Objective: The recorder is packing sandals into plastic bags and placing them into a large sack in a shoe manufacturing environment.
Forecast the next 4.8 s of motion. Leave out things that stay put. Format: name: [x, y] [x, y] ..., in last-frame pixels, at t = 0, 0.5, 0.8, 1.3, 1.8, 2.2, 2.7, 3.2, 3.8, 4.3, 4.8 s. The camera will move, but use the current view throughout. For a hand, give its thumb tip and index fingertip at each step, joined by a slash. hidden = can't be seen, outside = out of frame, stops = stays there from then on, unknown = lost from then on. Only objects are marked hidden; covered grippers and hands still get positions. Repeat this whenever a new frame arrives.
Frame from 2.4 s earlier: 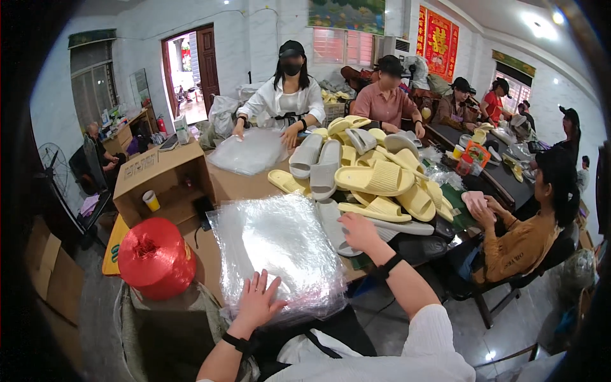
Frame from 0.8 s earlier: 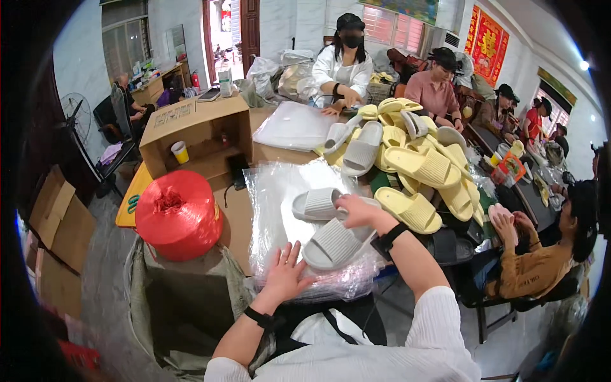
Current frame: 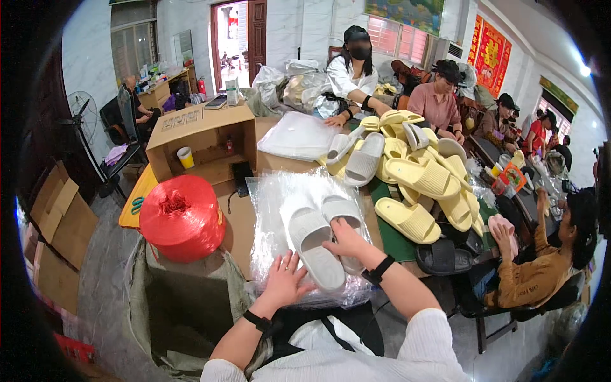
pair of gray sandals: [329, 239] [344, 231] [412, 250] [406, 280] [364, 306] [366, 296] [340, 281] [320, 225] [324, 233] stops
clear plastic bag: [305, 234] [305, 234] [305, 234] [310, 238] [310, 238] [313, 238] [321, 242] [316, 238] [315, 241] [315, 240] [312, 234]
left hand: [313, 286]/[306, 264] [313, 290]/[310, 260] [313, 290]/[312, 259] [313, 257]/[315, 251] [315, 259]/[319, 253] [325, 281]/[344, 268] [341, 292]/[365, 279] [318, 294]/[348, 289] [267, 270]/[272, 280] [273, 282]/[279, 282] [275, 282]/[281, 275]
right hand: [326, 239]/[333, 223] [349, 226]/[354, 228] [416, 253]/[411, 249] [412, 285]/[412, 278] [372, 316]/[377, 307] [366, 298]/[372, 295] [343, 284]/[342, 283] [314, 223]/[323, 219] [393, 291]/[387, 295] [386, 264]/[382, 263] [381, 264]/[381, 260]

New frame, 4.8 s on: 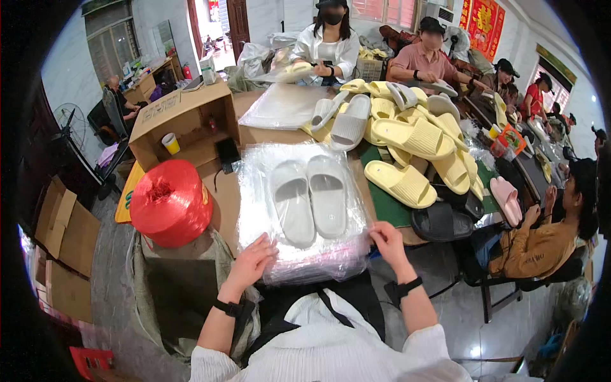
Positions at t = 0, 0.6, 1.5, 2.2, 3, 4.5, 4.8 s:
pair of gray sandals: [309, 200] [309, 200] [309, 200] [312, 199] [187, 235] hidden hidden
clear plastic bag: [304, 205] [303, 204] [303, 202] [306, 203] [196, 245] hidden hidden
left hand: [266, 257]/[271, 250] [297, 266]/[299, 242] [291, 225]/[279, 225] [293, 231]/[290, 218] [194, 290]/[180, 271] [291, 241]/[292, 221] [291, 241]/[292, 221]
right hand: [375, 233]/[375, 228] [326, 251]/[328, 227] [328, 250]/[330, 225] [355, 230]/[372, 211] [323, 256]/[329, 226] [308, 251]/[321, 227] [420, 173]/[419, 171]

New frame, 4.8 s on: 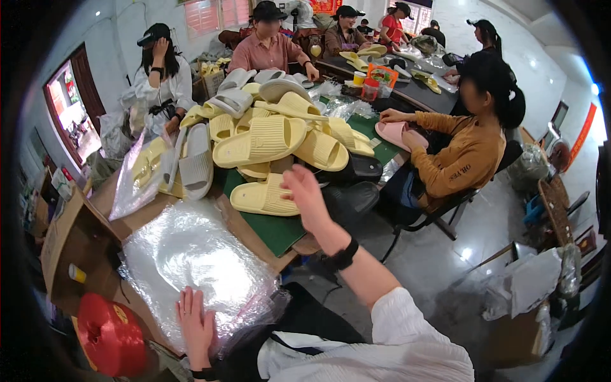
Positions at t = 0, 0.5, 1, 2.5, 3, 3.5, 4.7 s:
pair of yellow sandals: [261, 142] [262, 104] [186, 115] [195, 259] stops
right hand: [284, 177]/[285, 172] [300, 90]/[299, 97] [267, 42]/[257, 59] [204, 284]/[203, 256] outside outside [292, 235]/[292, 222]

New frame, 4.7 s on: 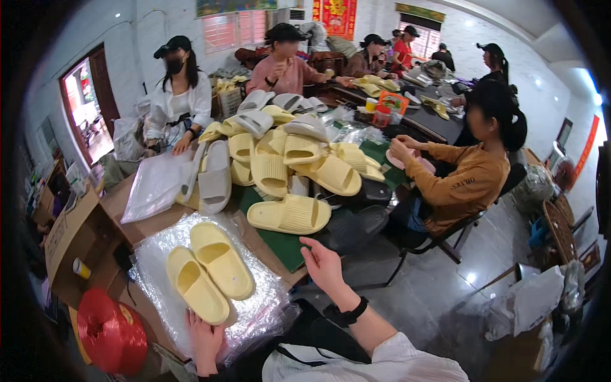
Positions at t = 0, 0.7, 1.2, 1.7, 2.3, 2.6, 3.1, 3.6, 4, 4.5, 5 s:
pair of yellow sandals: [210, 272] [208, 271] [203, 273] [207, 272] [209, 272] [211, 280] [228, 289] [231, 288] [231, 289] [225, 285] [291, 247]
right hand: [302, 252]/[302, 240] [206, 296]/[209, 279] [232, 320]/[231, 318] [197, 277]/[205, 267] [199, 270]/[207, 267] [213, 280]/[221, 278] [224, 295]/[230, 283] [224, 294]/[230, 282] [223, 291]/[228, 281] [230, 289]/[238, 288] [306, 260]/[312, 260]

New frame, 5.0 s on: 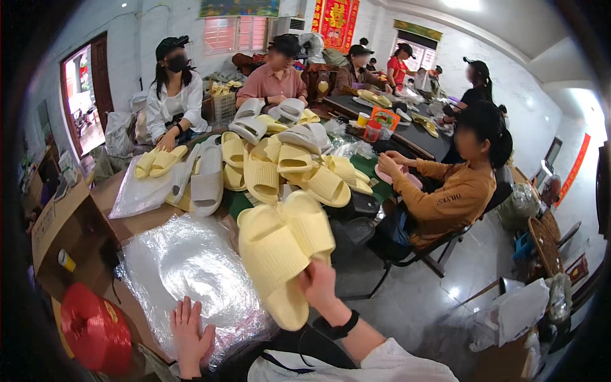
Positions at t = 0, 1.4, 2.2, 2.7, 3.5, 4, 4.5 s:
pair of yellow sandals: [285, 253] [313, 223] [265, 300] [277, 288] [281, 230] [249, 298] [333, 223]
right hand: [298, 267]/[304, 267] [315, 236]/[322, 240] [275, 316]/[285, 312] [286, 306]/[297, 303] [289, 255]/[294, 249] [258, 317]/[267, 311] [334, 238]/[334, 230]

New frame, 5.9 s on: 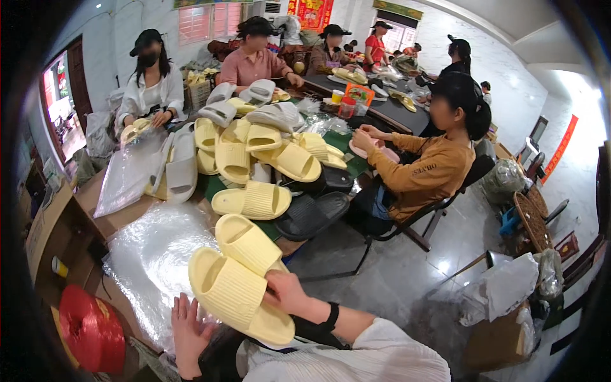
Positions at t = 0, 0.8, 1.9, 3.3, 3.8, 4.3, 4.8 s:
pair of yellow sandals: [241, 277] [223, 253] [256, 226] [245, 205] [239, 281] [240, 284] [246, 275]
left hand: [215, 328]/[195, 301] [218, 329]/[201, 303] [217, 330]/[199, 306] [220, 329]/[201, 304] [214, 329]/[196, 304] [221, 330]/[192, 301] [202, 317]/[196, 305]
right hand: [258, 292]/[267, 286] [244, 263]/[249, 262] [255, 233]/[263, 233] [254, 211]/[258, 216] [250, 286]/[250, 283] [254, 291]/[254, 286] [262, 280]/[259, 272]

